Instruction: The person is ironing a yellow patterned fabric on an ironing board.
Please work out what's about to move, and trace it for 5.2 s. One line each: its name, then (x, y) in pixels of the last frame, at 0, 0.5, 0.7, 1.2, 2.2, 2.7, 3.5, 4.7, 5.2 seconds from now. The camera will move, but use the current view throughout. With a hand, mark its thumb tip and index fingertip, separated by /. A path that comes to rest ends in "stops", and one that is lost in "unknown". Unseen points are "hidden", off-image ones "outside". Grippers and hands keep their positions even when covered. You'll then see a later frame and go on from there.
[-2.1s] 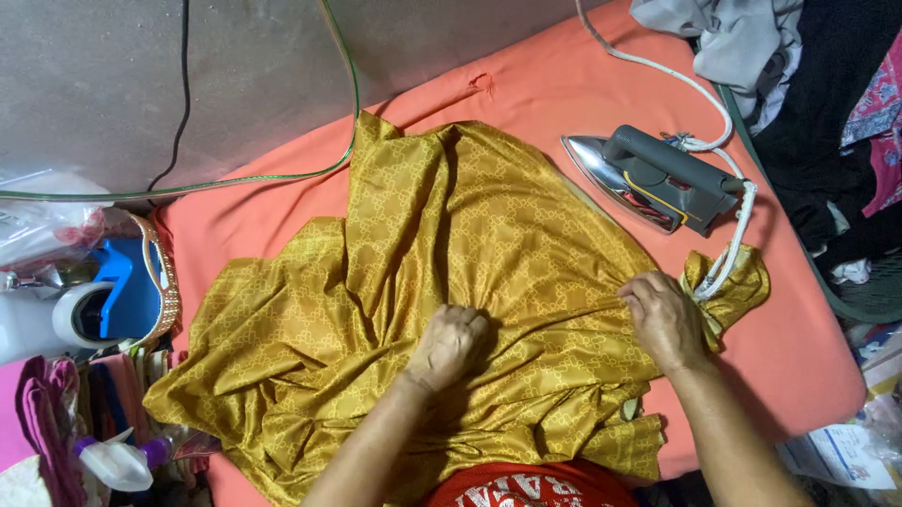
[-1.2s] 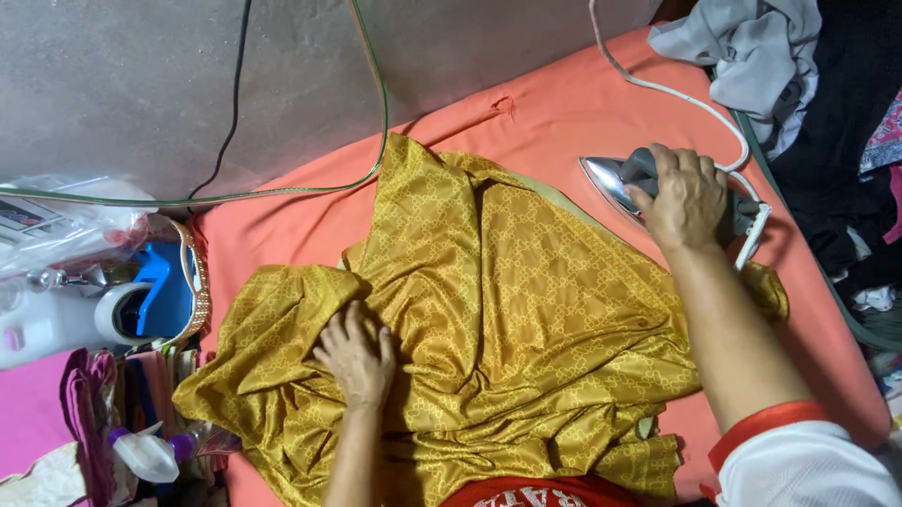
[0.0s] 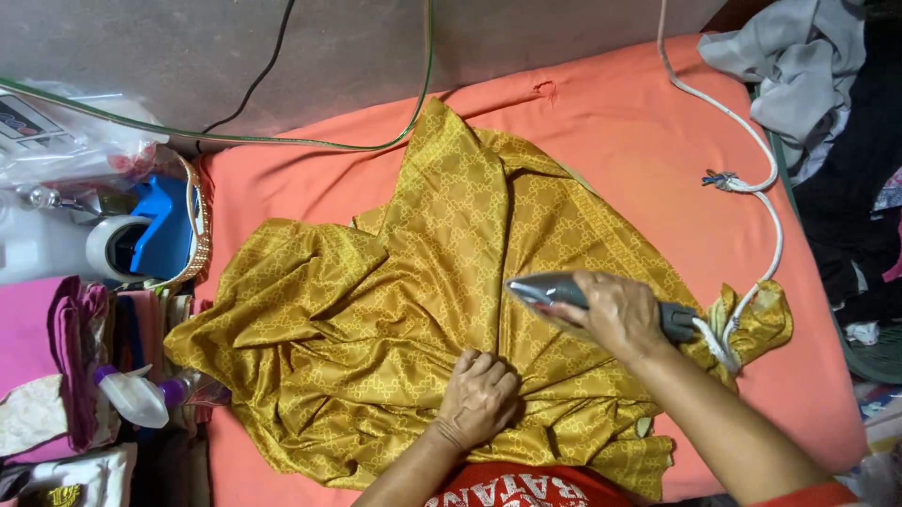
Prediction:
yellow patterned fabric: (451, 303) (448, 303) (449, 302) (473, 319) (454, 323) (449, 324) (428, 361) (445, 324) (460, 319)
gray corded clothes iron: (599, 306) (628, 239) (606, 309) (595, 270) (539, 241) (578, 287) (522, 307) (572, 260) (581, 280)
left hand: (519, 400)/(511, 385) (541, 387)/(523, 350) (537, 399)/(532, 381) (477, 290)/(455, 248) (422, 364)/(390, 327) (503, 413)/(502, 406) (429, 403)/(421, 389) (432, 380)/(423, 327) (464, 225)/(457, 222)
right hand: (554, 300)/(584, 278) (585, 227)/(619, 210) (562, 318)/(590, 287) (547, 277)/(577, 253) (494, 250)/(521, 222) (537, 304)/(551, 271) (482, 324)/(503, 298) (529, 259)/(553, 234) (532, 281)/(561, 256)

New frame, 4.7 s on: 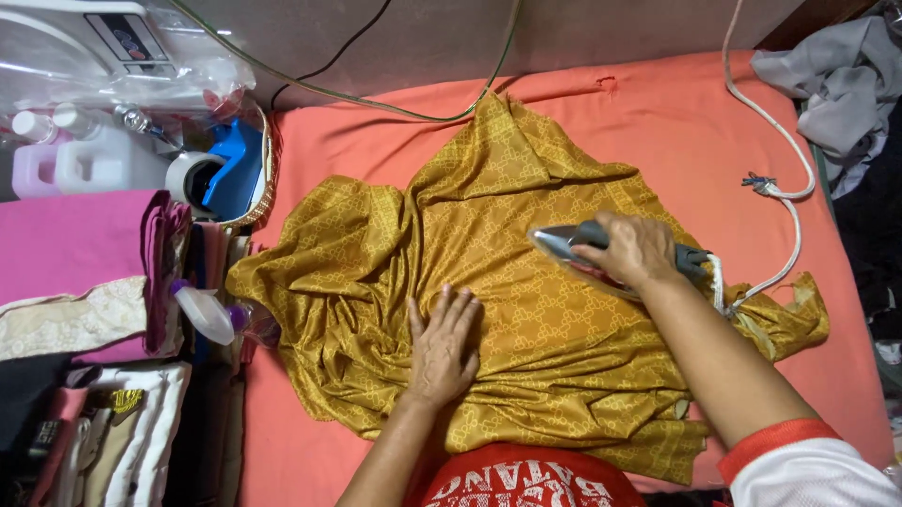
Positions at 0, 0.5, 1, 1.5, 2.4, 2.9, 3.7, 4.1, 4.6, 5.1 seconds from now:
yellow patterned fabric: (493, 296) (503, 296) (521, 295) (516, 276) (495, 292) (505, 266) (487, 298) (481, 300) (479, 306) (476, 307)
gray corded clothes iron: (617, 255) (626, 272) (669, 268) (665, 185) (606, 180) (616, 237) (558, 241) (605, 242) (521, 219) (498, 232)
left hand: (473, 348)/(473, 295) (519, 208)/(512, 205) (573, 154)/(574, 153) (533, 162)/(531, 141) (488, 212)/(472, 177) (525, 336)/(520, 277) (508, 352)/(513, 338) (451, 317)/(405, 265) (389, 302)/(384, 280) (382, 305)/(347, 283)
right hand: (578, 247)/(604, 228) (580, 267)/(610, 248) (624, 261)/(659, 244) (624, 173)/(659, 159) (562, 180)/(590, 159) (573, 240)/(586, 219) (517, 246)/(535, 226) (562, 235)/(597, 219) (481, 229)/(506, 203) (459, 245)/(479, 223)

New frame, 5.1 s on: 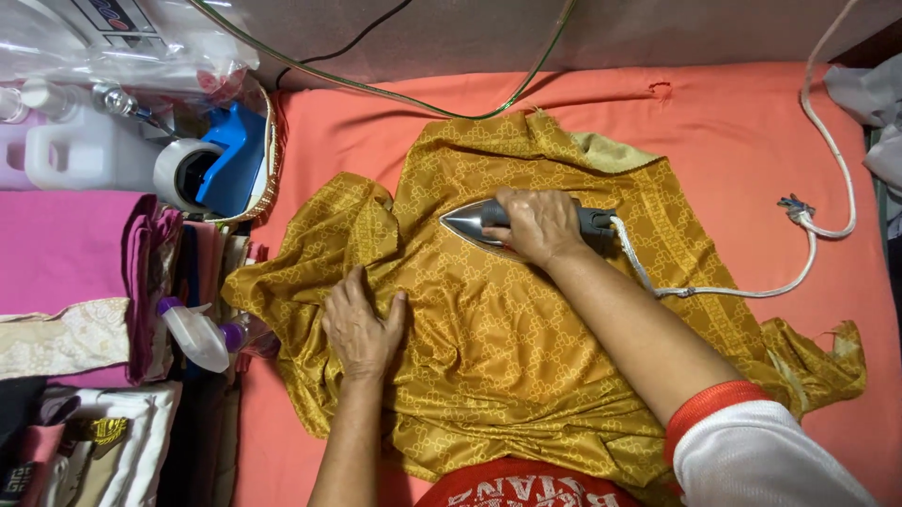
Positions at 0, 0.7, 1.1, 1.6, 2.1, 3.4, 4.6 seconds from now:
yellow patterned fabric: (493, 303) (501, 306) (509, 304) (511, 302) (520, 302) (521, 339) (509, 343)
gray corded clothes iron: (528, 225) (563, 239) (617, 231) (731, 231) (793, 216) (793, 216) (693, 307)
left hand: (392, 292)/(355, 267) (471, 321)/(455, 284) (473, 318)/(450, 278) (473, 321)/(451, 280) (503, 295)/(502, 289) (495, 301)/(487, 262) (521, 224)/(512, 218)
right hand: (483, 235)/(507, 212) (516, 239)/(545, 220) (567, 220)/(605, 211) (683, 211)/(733, 196) (669, 255)/(662, 220) (625, 209)/(629, 204) (633, 311)/(670, 290)

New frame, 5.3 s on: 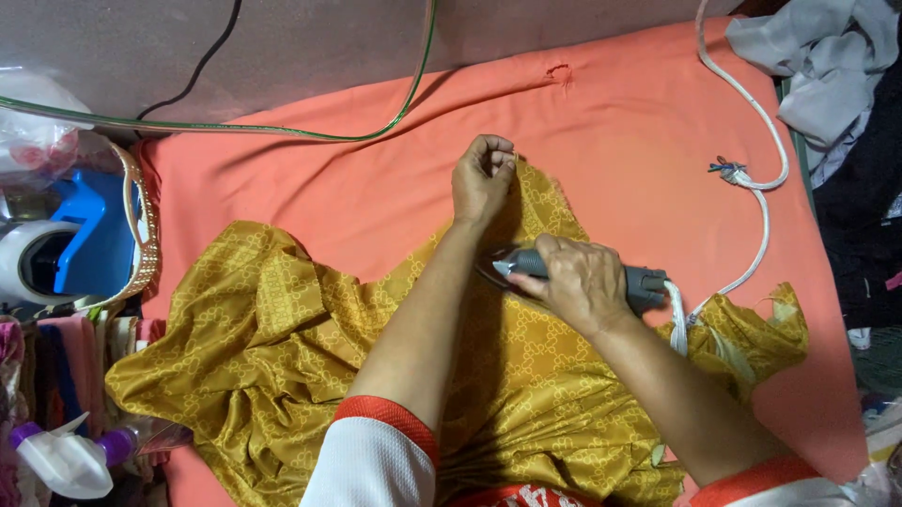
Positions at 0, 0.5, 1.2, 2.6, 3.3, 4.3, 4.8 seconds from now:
yellow patterned fabric: (465, 359) (441, 357) (433, 378) (408, 376) (406, 379) (412, 358) (423, 365)
gray corded clothes iron: (571, 279) (563, 203) (508, 287) (512, 295) (428, 329) (623, 195) (664, 195)
left hand: (510, 163)/(508, 149) (412, 271)/(392, 246) (374, 389)/(340, 355) (434, 441)/(433, 434) (416, 420)/(406, 416) (412, 405)/(408, 404) (423, 380)/(409, 362)
right hand: (512, 281)/(540, 256) (514, 189)/(551, 171) (463, 293)/(492, 262) (465, 293)/(497, 267) (390, 343)/(413, 311) (580, 176)/(624, 154) (510, 274)/(473, 238)

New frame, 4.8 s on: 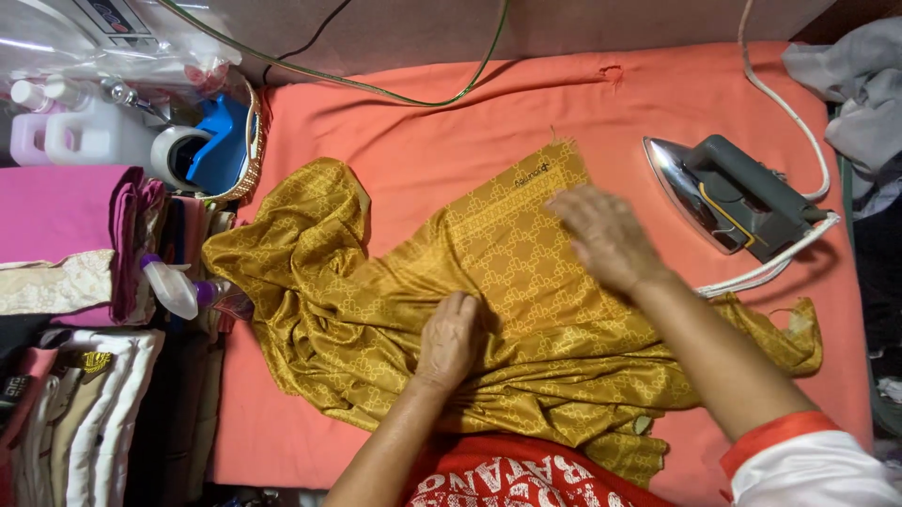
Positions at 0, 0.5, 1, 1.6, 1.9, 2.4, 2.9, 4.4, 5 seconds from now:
yellow patterned fabric: (479, 310) (499, 343) (496, 313) (506, 280) (500, 277) (498, 284) (501, 285) (486, 292) (484, 295)
gray corded clothes iron: (733, 194) (733, 194) (733, 194) (733, 194) (733, 194) (733, 194) (733, 194) (701, 208) (601, 275)
left hand: (476, 323)/(468, 303) (507, 309)/(523, 281) (435, 207)/(443, 188) (474, 339)/(491, 311) (478, 355)/(488, 342) (538, 401)/(512, 382) (529, 416)/(539, 392) (525, 368)/(547, 336) (526, 412)/(543, 407)
right hand: (574, 243)/(547, 203) (623, 281)/(594, 271) (776, 294)/(782, 283) (647, 344)/(620, 310) (670, 380)/(666, 352) (717, 407)/(717, 381) (713, 319)/(724, 327) (670, 187)/(727, 179) (559, 266)/(596, 250)

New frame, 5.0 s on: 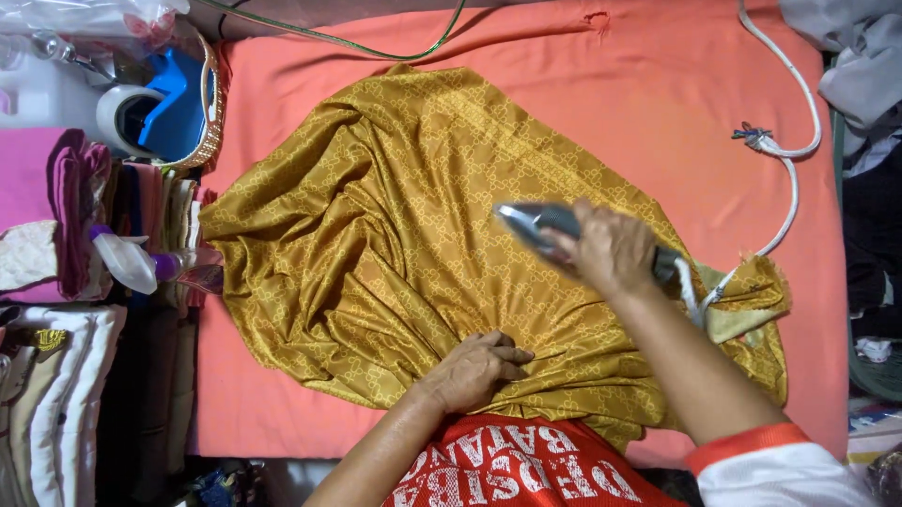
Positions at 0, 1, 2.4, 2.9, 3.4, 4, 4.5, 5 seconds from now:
yellow patterned fabric: (465, 268) (461, 250) (471, 237) (488, 231) (479, 263) (476, 265) (460, 273) (446, 279)
gray corded clothes iron: (585, 242) (549, 147) (576, 271) (609, 268) (611, 272) (641, 260) (577, 236) (556, 252)
left hand: (509, 383)/(527, 378) (489, 302)/(485, 288) (687, 265)/(686, 263) (690, 184)/(715, 177) (537, 144)/(539, 132) (476, 183)/(472, 153) (443, 207)/(431, 167) (377, 229)/(370, 207)
right hand: (541, 234)/(580, 216) (512, 139)/(548, 119) (559, 268)/(560, 249) (551, 254)/(561, 234) (573, 268)/(602, 253) (604, 266)/(637, 248) (527, 231)/(561, 212) (518, 249)/(546, 223)

